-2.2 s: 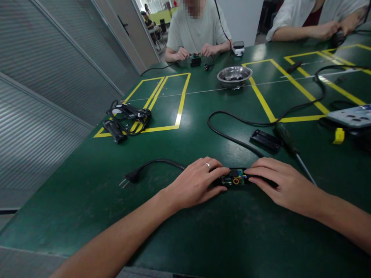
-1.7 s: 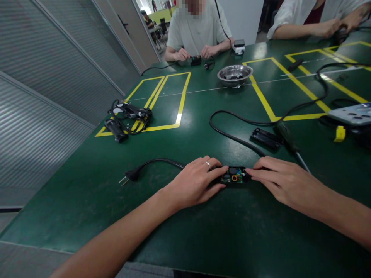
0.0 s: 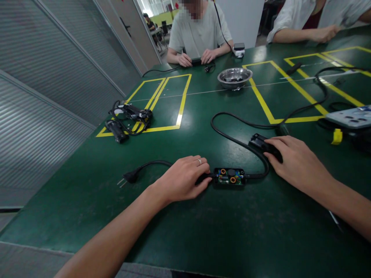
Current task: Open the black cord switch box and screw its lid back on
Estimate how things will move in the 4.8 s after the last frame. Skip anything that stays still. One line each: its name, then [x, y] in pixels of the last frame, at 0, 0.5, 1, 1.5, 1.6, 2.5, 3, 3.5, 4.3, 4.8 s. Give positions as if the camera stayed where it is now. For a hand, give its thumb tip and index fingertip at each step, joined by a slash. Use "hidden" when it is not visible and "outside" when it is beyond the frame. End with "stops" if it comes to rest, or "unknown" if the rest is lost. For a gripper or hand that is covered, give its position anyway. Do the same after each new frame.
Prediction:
black switch box base: [230, 180] [230, 180] [230, 180] [230, 180] [230, 180] [230, 180] [230, 180] [232, 179] [236, 177] [237, 176]
circuit board with black power cord: [229, 176] [229, 176] [229, 176] [229, 176] [228, 177] [224, 174] [208, 172] [246, 172] stops
black switch box lid: [264, 144] [269, 145] [280, 139] [258, 167] [257, 167] [232, 171] [222, 170] [227, 171] [237, 171] [236, 171]
green-handled screwdriver: [283, 130] [283, 130] [283, 130] [283, 130] [283, 130] [283, 130] [283, 130] [298, 152] [326, 129] [340, 128]
left hand: [210, 179]/[209, 177] [209, 178]/[209, 177] [209, 179]/[209, 177] [209, 179]/[209, 176] [209, 179]/[209, 176] [209, 180]/[209, 176] [204, 177]/[205, 173] [243, 189]/[244, 158] [238, 186]/[241, 165] [233, 185]/[239, 172]
right hand: [266, 155]/[264, 141] [269, 154]/[270, 138] [286, 146]/[300, 117] [264, 179]/[256, 147] [263, 180]/[254, 148] [247, 185]/[229, 162] [240, 181]/[218, 171] [292, 134]/[305, 127] [326, 114]/[323, 127] unknown

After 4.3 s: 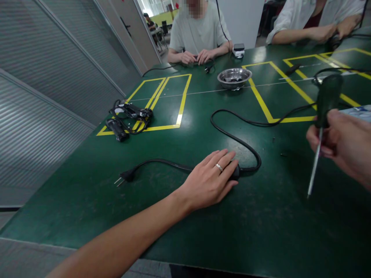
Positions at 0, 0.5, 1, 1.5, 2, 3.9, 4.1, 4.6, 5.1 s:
green-handled screwdriver: [322, 127] [335, 127] [350, 126] [315, 136] [314, 136] hidden outside outside outside
small black screw: [273, 140] [273, 140] [259, 147] [237, 162] [237, 163] hidden hidden hidden hidden
small black screw: [283, 154] [283, 154] [283, 154] [283, 154] [283, 154] [283, 154] [283, 154] [283, 154] [274, 156]
left hand: [237, 183]/[240, 163] [232, 181]/[238, 170] [230, 182]/[239, 173] [230, 181]/[239, 174] [230, 181]/[239, 173] [231, 180]/[237, 167] [234, 179]/[240, 166] [226, 183]/[228, 161] [225, 183]/[227, 165]

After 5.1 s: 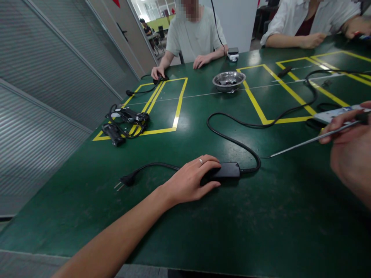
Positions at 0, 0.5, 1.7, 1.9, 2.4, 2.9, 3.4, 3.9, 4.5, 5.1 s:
black switch box lid: [225, 170] [225, 170] [225, 170] [225, 170] [225, 169] [225, 170] [225, 169] [225, 170] [225, 170] [217, 167]
green-handled screwdriver: [359, 120] [286, 142] [280, 145] [280, 145] [282, 145] [283, 146] [279, 156] [282, 160] [279, 152] [292, 153]
small black screw: [268, 158] [219, 171] [217, 173] [217, 173] [218, 173] [218, 173] hidden hidden hidden hidden
left hand: [220, 185]/[222, 168] [210, 170]/[218, 165] [210, 176]/[213, 176] [211, 176]/[214, 176] [209, 173]/[213, 176] [209, 178]/[217, 169] [216, 183]/[222, 165] [216, 183]/[221, 165] [217, 182]/[222, 165] [217, 179]/[222, 160]
right hand: outside/[369, 104] [289, 139]/[283, 135] [280, 142]/[276, 137] [281, 143]/[278, 136] [283, 144]/[280, 135] [283, 145]/[280, 136] [273, 158]/[276, 154] [293, 159]/[286, 153] [285, 154]/[285, 140] [274, 147]/[275, 144]

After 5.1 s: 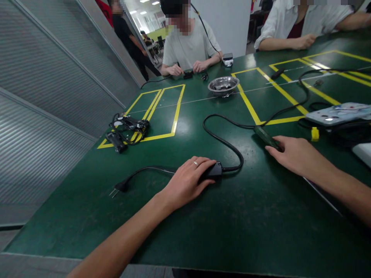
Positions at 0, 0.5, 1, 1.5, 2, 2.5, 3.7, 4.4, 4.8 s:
black switch box base: [212, 176] [115, 169] [127, 167] [126, 164] [131, 162] [128, 164] [132, 165] [137, 163] [135, 162]
circuit board with black power cord: [227, 169] [129, 160] [143, 159] [141, 158] [136, 158] [127, 162] [131, 163] [116, 150] [125, 141]
black switch box lid: [212, 169] [114, 164] [126, 162] [124, 159] [122, 157] [212, 158] [267, 134] [240, 144] [250, 141]
green-handled screwdriver: [283, 152] [281, 151] [284, 145] [284, 144] [285, 145] [296, 146] stops
left hand: [212, 180]/[216, 162] [124, 171]/[121, 158] [133, 167]/[133, 157] [134, 163]/[133, 154] [132, 161]/[130, 150] [205, 159]/[213, 146] [129, 166]/[129, 153] [124, 152]/[118, 146] [131, 141]/[127, 138]
right hand: [267, 147]/[269, 144] [270, 147]/[273, 142] [275, 142]/[280, 142] [274, 142]/[280, 141] [273, 142]/[279, 140] [226, 165]/[219, 148] [271, 122]/[261, 125] [237, 149]/[232, 133] [146, 179]/[142, 167]

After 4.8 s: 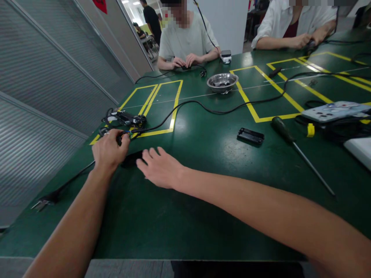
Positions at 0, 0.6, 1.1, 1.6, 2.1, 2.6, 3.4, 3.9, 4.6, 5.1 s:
black switch box base: [133, 159] [197, 153] [222, 175] [226, 178] [228, 179] [224, 179] stops
circuit board with black power cord: [122, 136] [132, 137] [186, 131] [222, 171] [226, 172] [225, 172] stops
black switch box lid: [250, 137] [250, 137] [250, 137] [250, 137] [250, 137] [250, 137] [250, 139] [258, 141] [269, 133] [263, 134]
left hand: [128, 137]/[123, 134] [136, 139]/[131, 133] [192, 135]/[187, 129] [229, 189]/[226, 163] [223, 187]/[228, 171] [209, 183]/[213, 172] [218, 187]/[221, 167] [223, 193]/[222, 165] [217, 190]/[215, 165] [215, 189]/[215, 166]
right hand: [146, 175]/[141, 163] [207, 152]/[206, 155] [233, 183]/[231, 176] [243, 176]/[234, 170] [244, 174]/[237, 173] [243, 175]/[238, 176] [252, 146]/[248, 134] [260, 147]/[258, 134] [267, 132]/[273, 116] [267, 131]/[270, 118]

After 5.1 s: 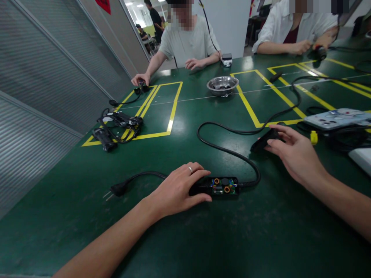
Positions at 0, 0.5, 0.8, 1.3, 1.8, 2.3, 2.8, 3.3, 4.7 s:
black switch box base: [223, 189] [223, 189] [223, 189] [223, 189] [223, 189] [223, 189] [223, 189] [230, 191] [231, 182]
circuit board with black power cord: [223, 185] [223, 186] [222, 186] [222, 185] [222, 186] [222, 186] [203, 183] [241, 181] [241, 181]
black switch box lid: [265, 141] [263, 141] [265, 138] [251, 167] [246, 172] [244, 172] [219, 181] [231, 184] [226, 175]
green-handled screwdriver: [281, 125] [281, 125] [281, 125] [281, 125] [281, 125] [281, 125] [281, 125] [300, 142] [323, 138]
left hand: [212, 200]/[213, 174] [211, 200]/[212, 176] [211, 200]/[212, 176] [202, 188]/[207, 184] [202, 189]/[209, 184] [202, 189]/[210, 184] [201, 187]/[208, 182] [234, 200]/[232, 163] [220, 192]/[232, 183]
right hand: [268, 138]/[272, 124] [265, 140]/[272, 132] [267, 139]/[272, 129] [257, 178]/[249, 150] [250, 185]/[238, 156] [251, 185]/[238, 158] [234, 194]/[219, 182] [276, 136]/[278, 130] [304, 135]/[312, 127]

